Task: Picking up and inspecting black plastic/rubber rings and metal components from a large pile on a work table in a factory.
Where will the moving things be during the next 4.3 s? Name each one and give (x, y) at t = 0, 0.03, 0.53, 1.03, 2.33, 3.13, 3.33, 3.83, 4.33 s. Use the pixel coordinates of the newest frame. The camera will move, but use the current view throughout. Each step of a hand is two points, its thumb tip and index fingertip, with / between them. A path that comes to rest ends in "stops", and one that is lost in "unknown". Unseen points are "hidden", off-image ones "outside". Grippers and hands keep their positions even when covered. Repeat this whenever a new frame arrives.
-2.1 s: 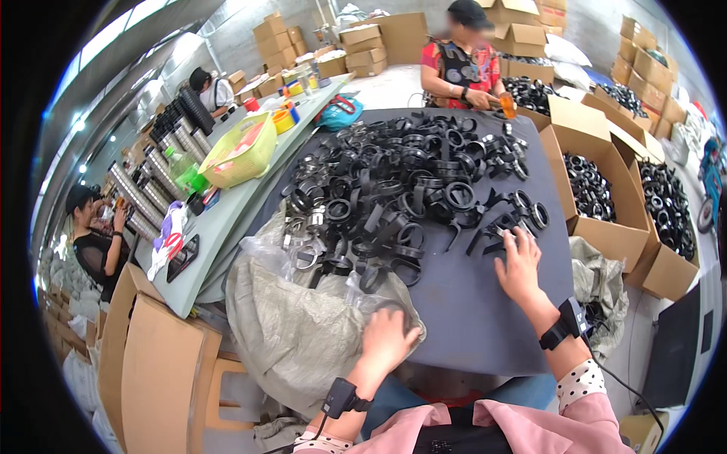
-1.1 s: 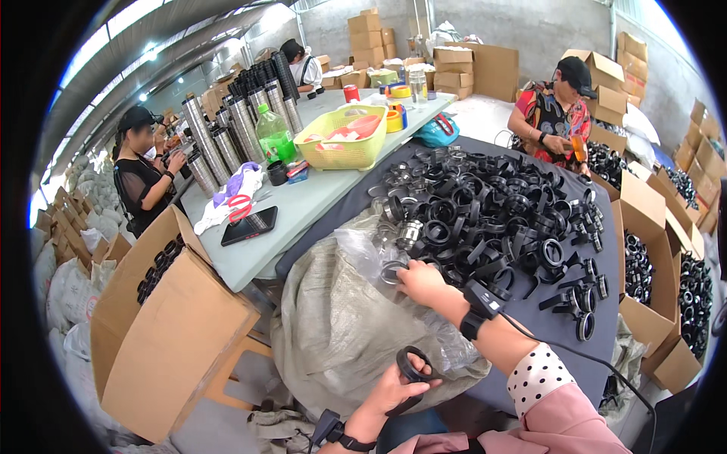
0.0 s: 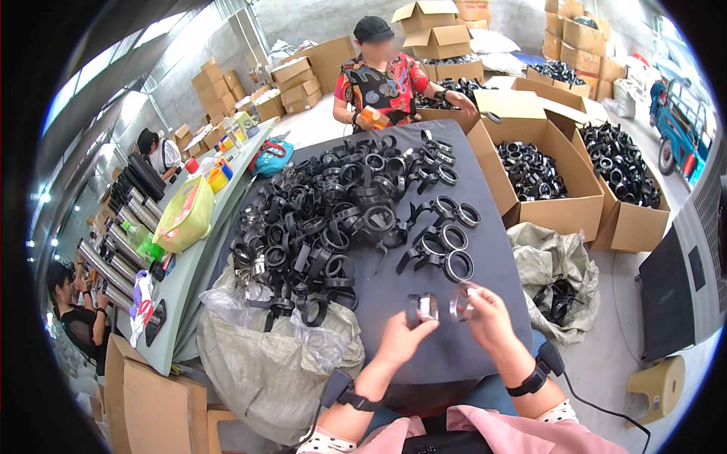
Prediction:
black plastic ring with handle: (413, 311) (407, 310) (381, 306) (370, 329) (442, 338) stops
silver metal ring: (462, 302) (466, 299) (465, 317) (469, 305) (481, 317) (487, 317) (487, 304) (477, 299) (476, 303)
silver metal ring: (428, 308) (422, 308) (406, 325) stops
left hand: (434, 321)/(430, 320) (426, 319)/(423, 319) (391, 303)/(387, 305) (382, 344)/(361, 334) (440, 356)/(424, 347) stops
right hand: (470, 298)/(467, 296) (478, 294)/(475, 294) (469, 337)/(468, 324) (470, 322)/(473, 294) (495, 330)/(506, 285) (490, 335)/(503, 289) (492, 324)/(497, 289) (484, 318)/(490, 273) (478, 335)/(507, 254)

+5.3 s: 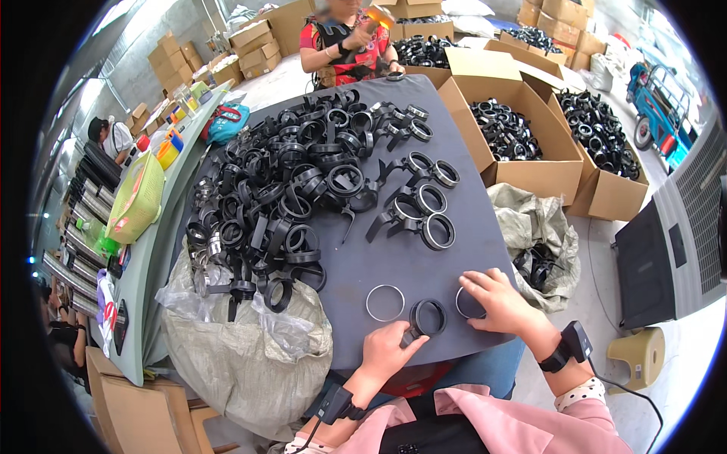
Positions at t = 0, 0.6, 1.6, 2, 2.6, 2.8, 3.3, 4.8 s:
black plastic ring with handle: (427, 318) (428, 317) (420, 314) (431, 203) (428, 234) stops
silver metal ring: (473, 302) (459, 304) (429, 309) (434, 201) (431, 234) stops
silver metal ring: (384, 303) (384, 303) (384, 303) (384, 303) (400, 298) (432, 294) (448, 293) (459, 293)
black plastic ring with handle: hidden hidden (243, 293) (245, 286) (342, 286) (400, 296) (411, 303) (418, 307)
left hand: (425, 339)/(407, 328) (426, 338)/(408, 328) (419, 331)/(404, 315) (240, 287)/(229, 278) (326, 298)/(318, 296) (389, 308)/(387, 304) (408, 320)/(395, 305) (410, 326)/(394, 314)
right hand: (478, 325)/(461, 285) (462, 318)/(452, 289) (434, 319)/(424, 284) (423, 243)/(425, 211) (413, 307)/(403, 292) (431, 308)/(446, 275) (438, 322)/(469, 249) (468, 307)/(455, 284)

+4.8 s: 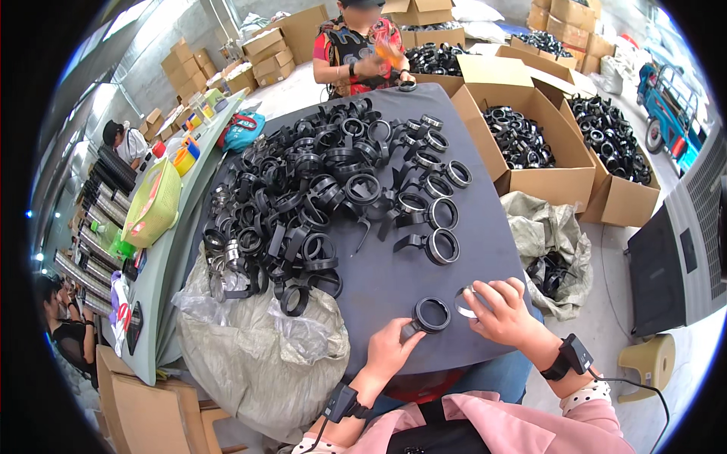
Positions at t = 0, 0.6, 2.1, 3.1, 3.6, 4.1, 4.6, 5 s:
silver metal ring: (470, 302) (432, 314) (435, 248) stops
black plastic ring with handle: (431, 316) (427, 318) (433, 249) stops
black plastic ring with handle: hidden hidden (284, 290) (256, 295) (381, 271) (401, 264) (406, 269) (402, 272)
silver metal ring: hidden hidden (222, 264) (403, 316) (359, 293) stops
silver metal ring: hidden hidden (224, 263) (409, 314) (355, 311) stops
silver metal ring: hidden hidden (227, 263) (423, 309) (439, 304) (422, 297) (410, 303) (406, 304)
silver metal ring: hidden hidden (224, 264) (430, 307) (445, 302) (428, 296) (456, 283) (463, 290)
silver metal ring: hidden hidden (223, 263) (425, 309) (441, 304) (425, 298) (417, 301) (412, 301)
left hand: (422, 334)/(407, 322) (427, 336)/(415, 323) (306, 316)/(301, 312) (297, 327)/(294, 322) (399, 311)/(378, 307) (399, 297)/(372, 289) (409, 302)/(394, 297) (398, 304)/(383, 306)
right hand: (479, 316)/(466, 293) (438, 334)/(423, 299) (254, 266)/(238, 251) (424, 298)/(424, 293) (452, 294)/(452, 284) (436, 291)/(436, 286) (465, 279)/(463, 271) (416, 325)/(419, 312)

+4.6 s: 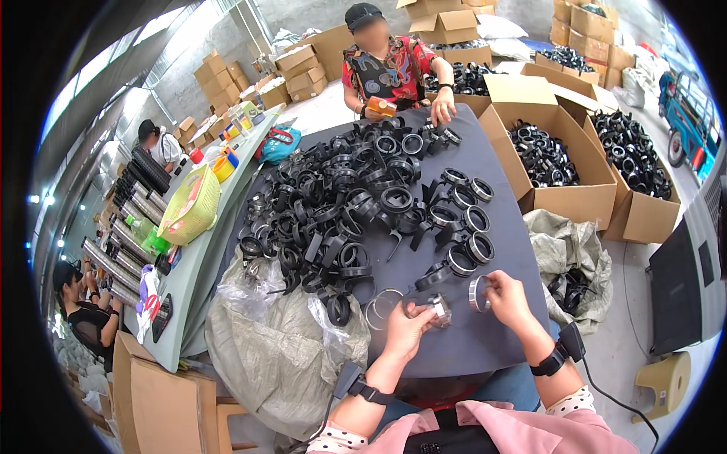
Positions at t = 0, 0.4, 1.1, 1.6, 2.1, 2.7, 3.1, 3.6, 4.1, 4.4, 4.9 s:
black plastic ring with handle: (433, 278) (429, 281) (472, 332) (468, 333) (466, 334) (460, 337) (496, 269) (485, 250) stops
silver metal ring: (479, 294) (485, 300) (485, 300) (485, 300) (485, 300) (485, 300) (485, 300) (485, 300) (485, 300) (487, 297) (484, 310)
silver metal ring: (442, 309) (437, 308) (510, 324) (515, 321) (471, 332) (465, 335) (502, 266) (487, 249) stops
black plastic ring with handle: (338, 310) (338, 310) (338, 310) (338, 310) (338, 310) (338, 310) (333, 307) (403, 331) (441, 373) (433, 341) (443, 332)
left hand: (434, 310)/(420, 304) (424, 311)/(410, 312) (450, 356)/(434, 341) (458, 354)/(444, 334) (458, 354)/(450, 339) (455, 356)/(446, 333) (339, 305)/(323, 297) (416, 327)/(398, 324) (466, 367)/(463, 337) (415, 338)/(417, 323) (418, 344)/(419, 334)
right hand: (488, 291)/(486, 283) (439, 331)/(442, 319) (518, 344)/(518, 307) (513, 336)/(504, 314) (466, 350)/(467, 315) (471, 347)/(468, 313) (501, 277)/(505, 250) (438, 343)/(442, 294) (450, 369)/(444, 346) (484, 317)/(492, 276) (480, 328)/(488, 292)

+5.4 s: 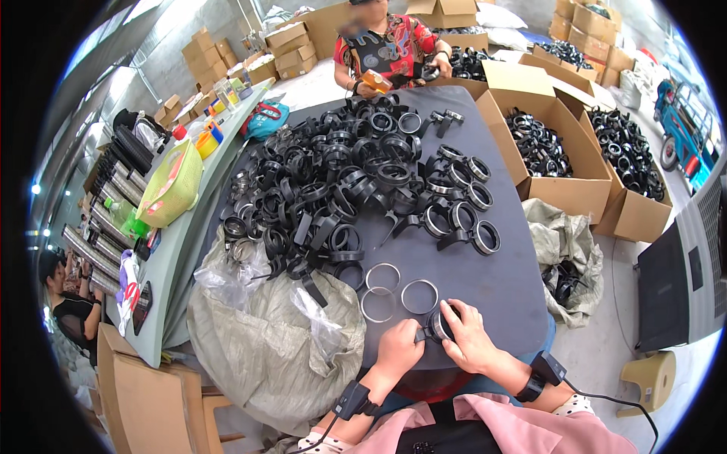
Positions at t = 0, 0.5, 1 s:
silver metal ring: (446, 322) (478, 296) (479, 300)
black plastic ring with handle: (438, 325) (449, 326) (571, 282)
left hand: (418, 336)/(418, 329) (420, 338)/(421, 331) (382, 313)/(373, 299)
right hand: (443, 344)/(443, 305) (459, 326)/(462, 295) (584, 274)/(582, 262)

